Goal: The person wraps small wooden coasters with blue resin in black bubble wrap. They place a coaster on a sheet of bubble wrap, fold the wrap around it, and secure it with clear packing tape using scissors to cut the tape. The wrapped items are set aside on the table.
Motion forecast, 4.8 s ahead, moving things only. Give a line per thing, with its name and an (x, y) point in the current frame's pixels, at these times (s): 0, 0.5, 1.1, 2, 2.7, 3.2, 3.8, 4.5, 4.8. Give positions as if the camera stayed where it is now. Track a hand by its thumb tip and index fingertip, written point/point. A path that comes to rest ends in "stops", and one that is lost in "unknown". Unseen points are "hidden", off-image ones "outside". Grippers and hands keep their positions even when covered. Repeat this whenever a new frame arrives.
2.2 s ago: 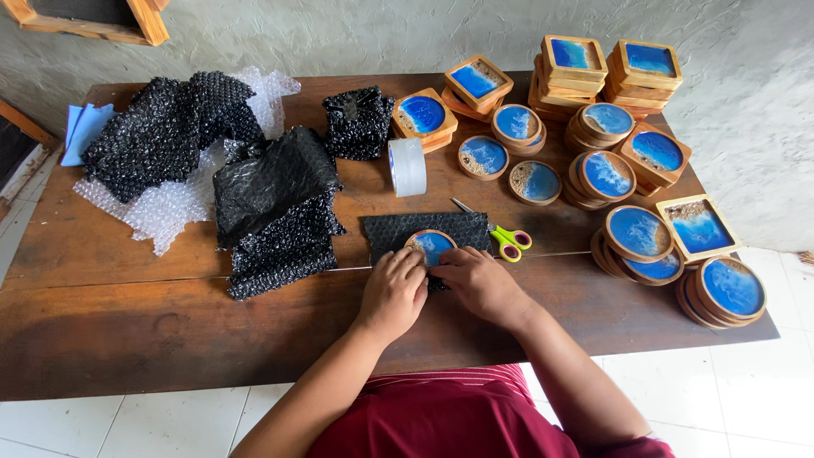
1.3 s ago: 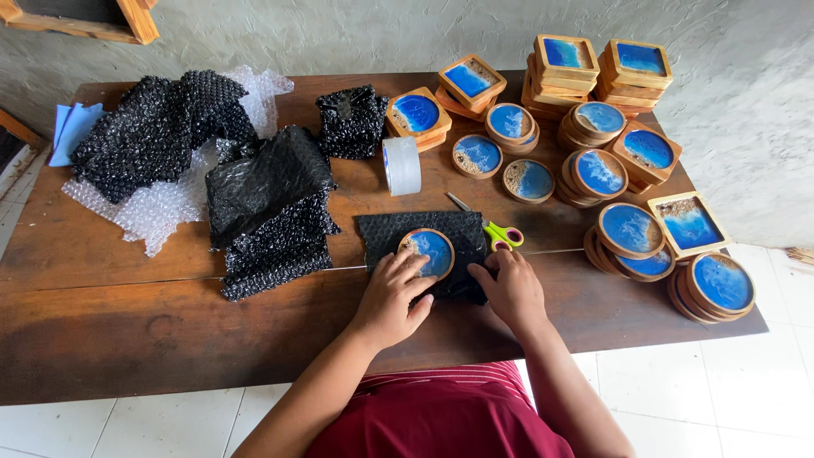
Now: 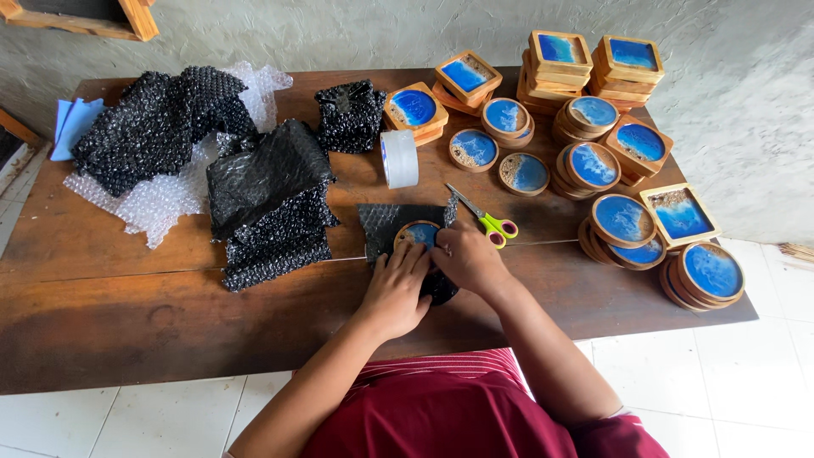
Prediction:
black bubble wrap sheet: (412, 246) (411, 249) (409, 258) (406, 250) (408, 259) stops
left hand: (428, 302)/(430, 257) (430, 296)/(430, 263) (424, 226)/(412, 232) (420, 221)/(411, 225) (415, 225)/(421, 219) (418, 217)/(414, 207) (421, 232)/(413, 237) (421, 231)/(417, 234) (421, 233)/(417, 232)
right hand: (433, 253)/(443, 252) (438, 251)/(442, 255) (438, 259)/(443, 247) (433, 268)/(439, 259) (440, 269)/(440, 263) (431, 271)/(433, 267) (444, 292)/(435, 284) (445, 303)/(444, 299) (452, 291)/(456, 290)

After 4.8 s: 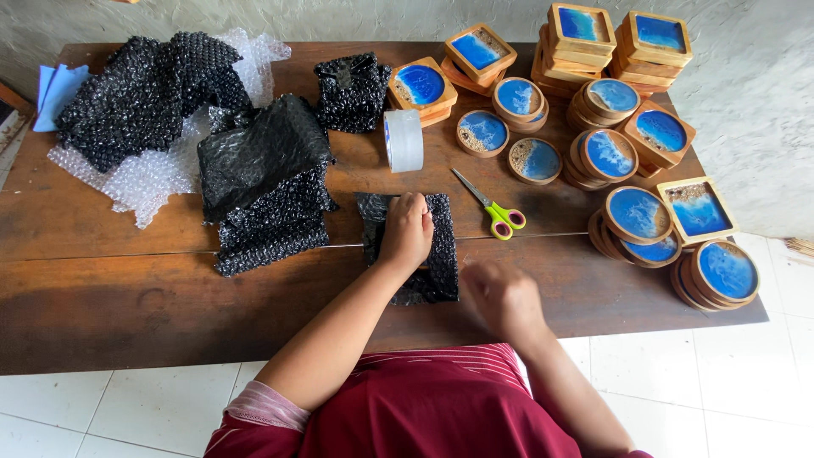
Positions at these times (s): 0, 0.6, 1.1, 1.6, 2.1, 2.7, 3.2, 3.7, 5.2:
black bubble wrap sheet: (408, 249) (407, 249) (409, 249) (424, 246) stops
left hand: (425, 219)/(421, 218) (409, 200)/(413, 190) (385, 241)/(374, 242) (418, 246)/(414, 244) (400, 263)/(401, 238) (425, 273)/(428, 234) (438, 279)/(429, 236) (436, 280)/(428, 236) (423, 263)/(414, 229)
right hand: (456, 282)/(460, 281) (428, 251)/(422, 217) (425, 252)/(415, 212) (425, 251)/(412, 187) (426, 252)/(409, 210) (429, 244)/(409, 201) (398, 198)/(392, 185) (399, 193)/(406, 189) (452, 276)/(440, 270)

